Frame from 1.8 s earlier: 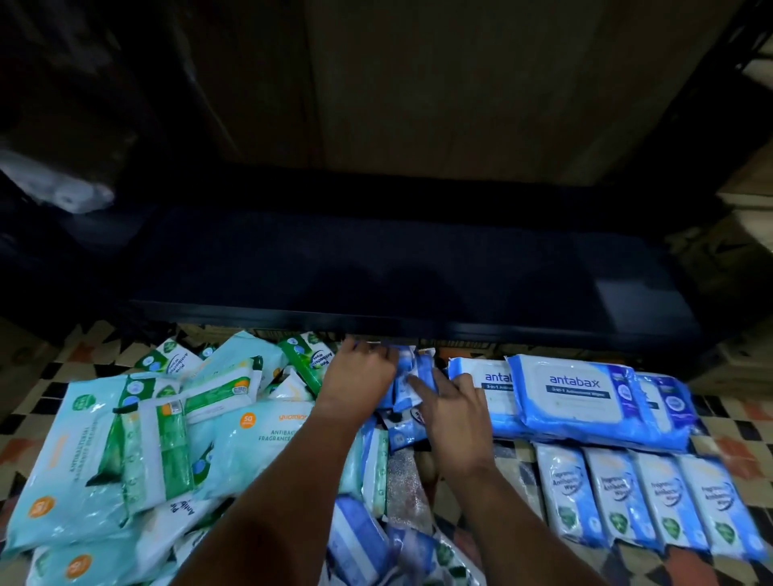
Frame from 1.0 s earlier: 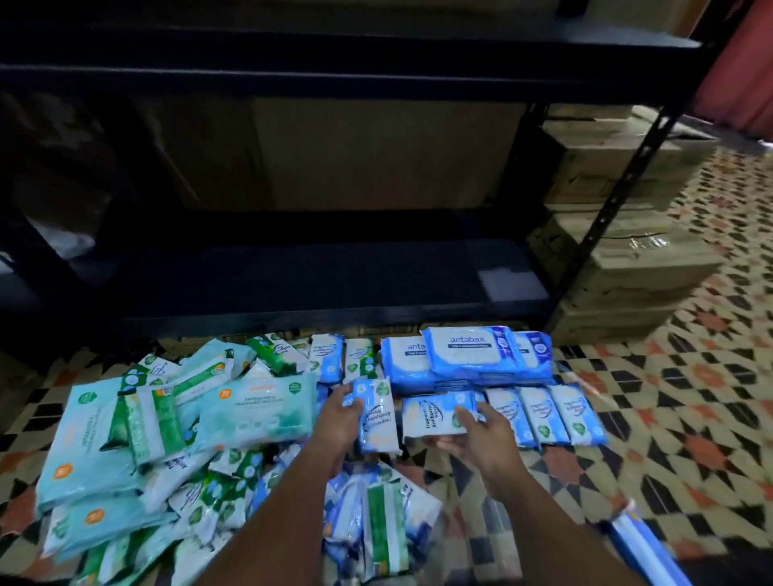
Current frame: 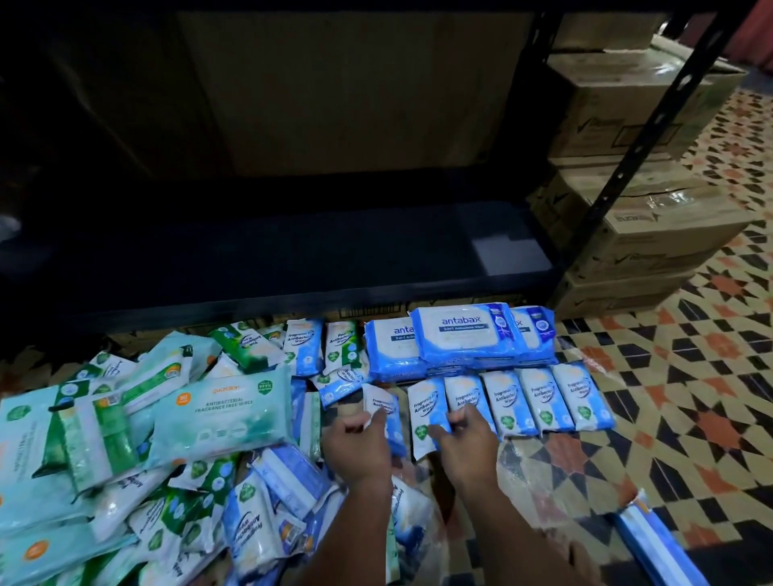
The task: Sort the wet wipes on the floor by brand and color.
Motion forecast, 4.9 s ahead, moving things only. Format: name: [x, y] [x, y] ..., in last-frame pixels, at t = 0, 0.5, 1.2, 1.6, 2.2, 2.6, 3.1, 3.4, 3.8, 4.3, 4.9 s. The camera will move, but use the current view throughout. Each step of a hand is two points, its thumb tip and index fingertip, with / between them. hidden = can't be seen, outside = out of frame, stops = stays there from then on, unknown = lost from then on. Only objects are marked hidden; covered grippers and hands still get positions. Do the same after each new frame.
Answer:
small blue and white wipes pack: [342, 384] [342, 384] [342, 384] [342, 384] [342, 384] [342, 384] [342, 384] [353, 383] [357, 394] [364, 420] [397, 421]
small blue and white wipes pack: [412, 514] [412, 514] [412, 514] [412, 514] [412, 514] [412, 514] [384, 483] [384, 486] [388, 482] [435, 476] [445, 431]
left hand: [384, 412]/[373, 420] [390, 422]/[384, 390] [422, 440]/[432, 397] [436, 441]/[438, 390] [419, 447]/[432, 398] [394, 412]/[399, 387] [353, 420]/[337, 376] [336, 420]/[330, 369] [369, 408]/[331, 395] [384, 443]/[343, 458] [407, 432]/[369, 403]
right hand: [433, 429]/[448, 431] [452, 452]/[438, 420] [461, 421]/[464, 389] [524, 402]/[534, 380] [525, 421]/[526, 404] [489, 412]/[497, 389] [390, 498]/[388, 463] [379, 505]/[387, 464] [382, 500]/[384, 456] [436, 462]/[456, 440] [446, 392]/[462, 398]

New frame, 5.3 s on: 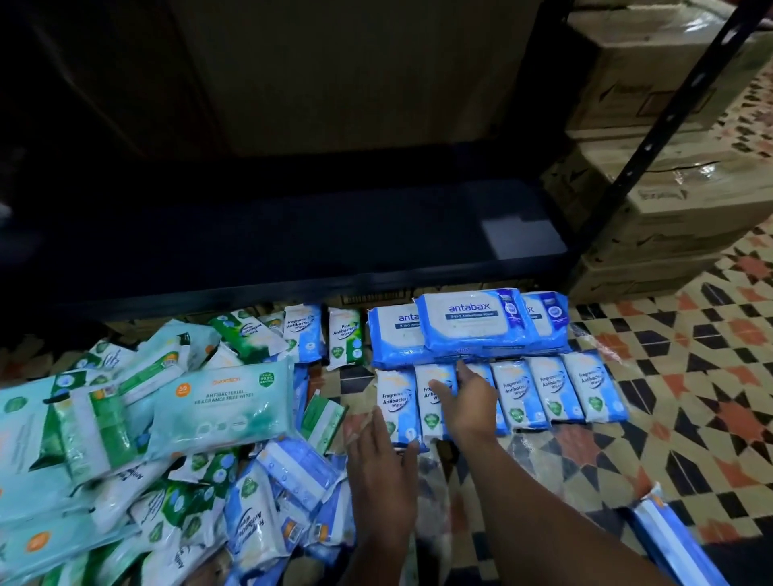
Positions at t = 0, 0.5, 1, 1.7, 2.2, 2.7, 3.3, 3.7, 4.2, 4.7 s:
small blue and white wipes pack: [674, 538] [674, 538] [674, 538] [674, 538] [690, 546] [591, 502] [532, 475] [531, 459] [547, 434] [560, 405]
small blue and white wipes pack: hidden hidden hidden [350, 487] [350, 487] [429, 467] [459, 433] [471, 432] [484, 420] [486, 406]
small green wipes pack with white seam: [388, 546] [388, 546] [388, 546] [388, 546] [388, 546] [441, 578] stops
left hand: [411, 435]/[374, 419] [401, 444]/[405, 394] [382, 449]/[396, 389] [335, 464]/[365, 423] [330, 467]/[356, 424] [448, 471]/[427, 451] [510, 416]/[450, 392] [483, 424]/[490, 422] [499, 446]/[483, 376] [501, 377]/[465, 359]
right hand: [434, 379]/[466, 361] [440, 444]/[440, 398] [444, 429]/[436, 390] [497, 468]/[491, 460] [633, 550]/[628, 510] [589, 541]/[583, 481] [532, 443]/[523, 438] [517, 436]/[521, 421] [529, 420]/[535, 403] [550, 396]/[567, 391]

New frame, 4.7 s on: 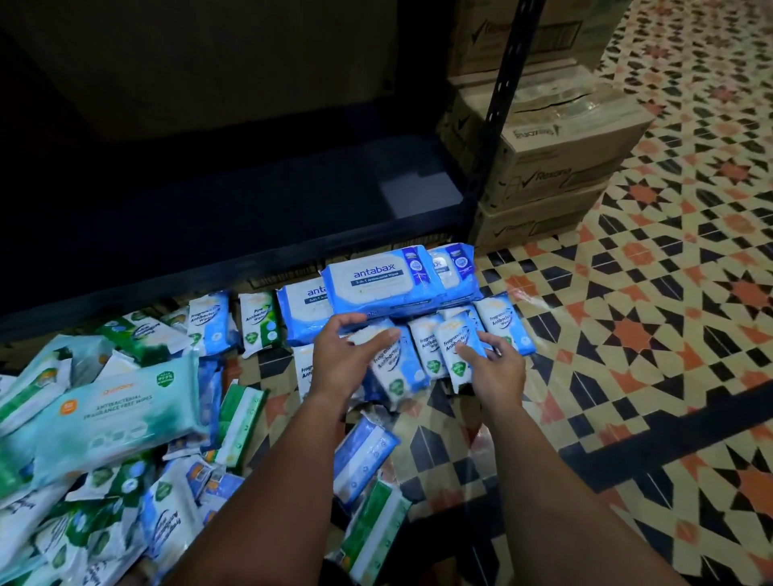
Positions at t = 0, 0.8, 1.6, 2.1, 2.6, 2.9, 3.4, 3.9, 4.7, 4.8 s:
small blue and white wipes pack: [461, 349] [436, 346] [431, 344] stops
small blue and white wipes pack: [362, 458] [362, 458] [362, 458] [362, 458] [362, 458] [362, 458] [343, 457] [343, 427] [405, 417] [424, 408]
small blue and white wipes pack: [220, 491] [220, 491] [220, 491] [220, 491] [220, 491] [220, 491] [258, 527] [257, 465] [321, 421] [343, 408]
left hand: [399, 333]/[369, 322] [421, 398]/[407, 355] [415, 389]/[402, 345] [379, 386]/[355, 356] [368, 389]/[351, 349] [282, 410]/[288, 396] [261, 560]/[275, 470] [278, 480]/[264, 422] [337, 447]/[324, 385] [348, 441]/[340, 373]
right hand: [458, 343]/[474, 335] [439, 338]/[461, 333] [439, 340]/[451, 327] [472, 347]/[474, 329] [472, 346]/[474, 332] [406, 381]/[406, 374] [318, 508]/[337, 425] [333, 433]/[332, 420] [392, 429]/[396, 417] [411, 415]/[418, 402]

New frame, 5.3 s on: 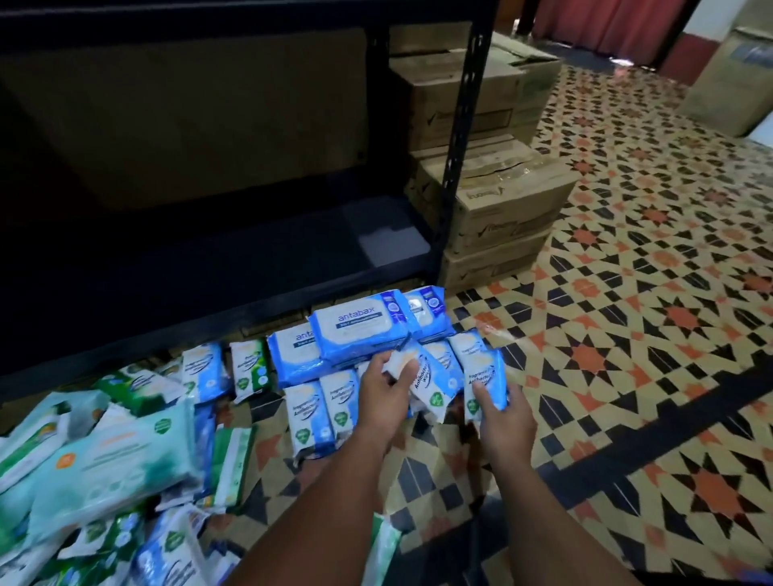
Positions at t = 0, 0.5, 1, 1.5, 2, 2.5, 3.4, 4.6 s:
small blue and white wipes pack: [486, 383] [490, 355] [478, 354] stops
small blue and white wipes pack: [424, 378] [460, 363] [453, 363] [447, 360] stops
left hand: [415, 363]/[399, 356] [463, 351]/[445, 334] [466, 388]/[451, 369] [461, 383]/[450, 359] [426, 413]/[424, 368] [431, 404]/[422, 380] [361, 434]/[351, 395] [198, 532]/[200, 515]
right hand: [479, 380]/[490, 381] [489, 348]/[505, 347] [483, 350]/[500, 341] [474, 347]/[493, 338] [456, 357]/[484, 341] [455, 358]/[476, 346] [449, 358]/[473, 339] [304, 470]/[311, 457]

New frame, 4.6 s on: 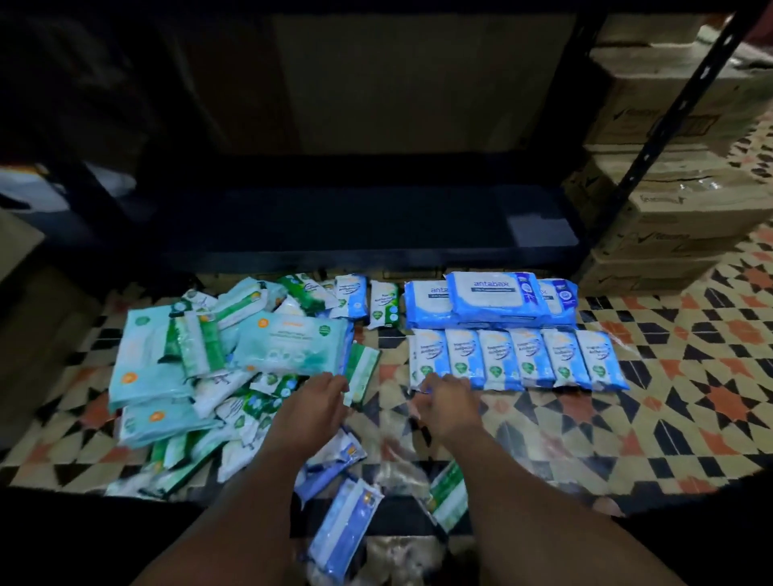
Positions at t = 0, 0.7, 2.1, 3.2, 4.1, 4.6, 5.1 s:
small blue and white wipes pack: hidden [316, 438] [424, 421] [431, 422] [436, 419] [429, 421] [429, 421]
small blue and white wipes pack: [330, 464] [325, 473] [476, 437] [473, 416] [465, 421] stops
left hand: [338, 407]/[341, 396] [325, 477]/[326, 392] [425, 409]/[414, 428] [433, 413]/[415, 432] [426, 407]/[410, 417] [321, 425]/[312, 399] [334, 427]/[321, 390]
right hand: [422, 394]/[427, 388] [346, 473]/[336, 419] [465, 439]/[481, 422] [483, 413]/[487, 399] [469, 411]/[485, 409] [382, 466]/[389, 443] [373, 512]/[350, 478]

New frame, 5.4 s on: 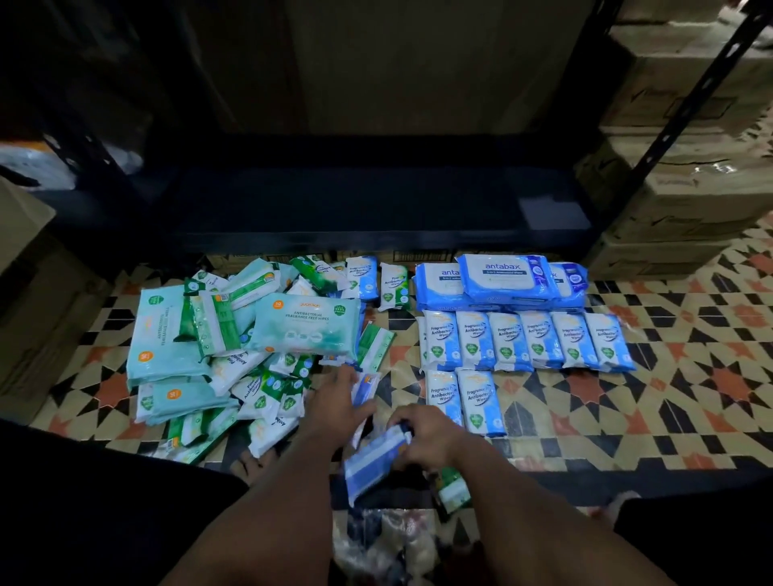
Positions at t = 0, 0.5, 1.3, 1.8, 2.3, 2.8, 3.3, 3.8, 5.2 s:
small blue and white wipes pack: [362, 394] [400, 371] [450, 389] [456, 396] [453, 393] [450, 397] stops
small blue and white wipes pack: [376, 462] [478, 387] [509, 396] [488, 392] [486, 392] [485, 391] [481, 378] stops
small blue and white wipes pack: [361, 278] [361, 278] [361, 278] [361, 278] [361, 278] [361, 278] [361, 278] [361, 278] [395, 310]
small blue and white wipes pack: [359, 329] [359, 329] [359, 329] [359, 329] [359, 329] [359, 329] [359, 329] hidden [361, 364]
left hand: [372, 400]/[355, 381] [383, 353]/[395, 356] [452, 387]/[443, 370] [460, 406]/[444, 388] [456, 400]/[446, 382] [452, 397]/[434, 382] [391, 371]/[385, 360] [364, 365]/[365, 349] [342, 354]/[356, 351]
right hand: [394, 465]/[393, 439] [484, 392]/[470, 408] [507, 394]/[517, 392] [488, 367]/[498, 371] [479, 386]/[494, 376] [478, 386]/[500, 371] [472, 372]/[498, 352] [389, 328]/[390, 317] [400, 319]/[404, 319]

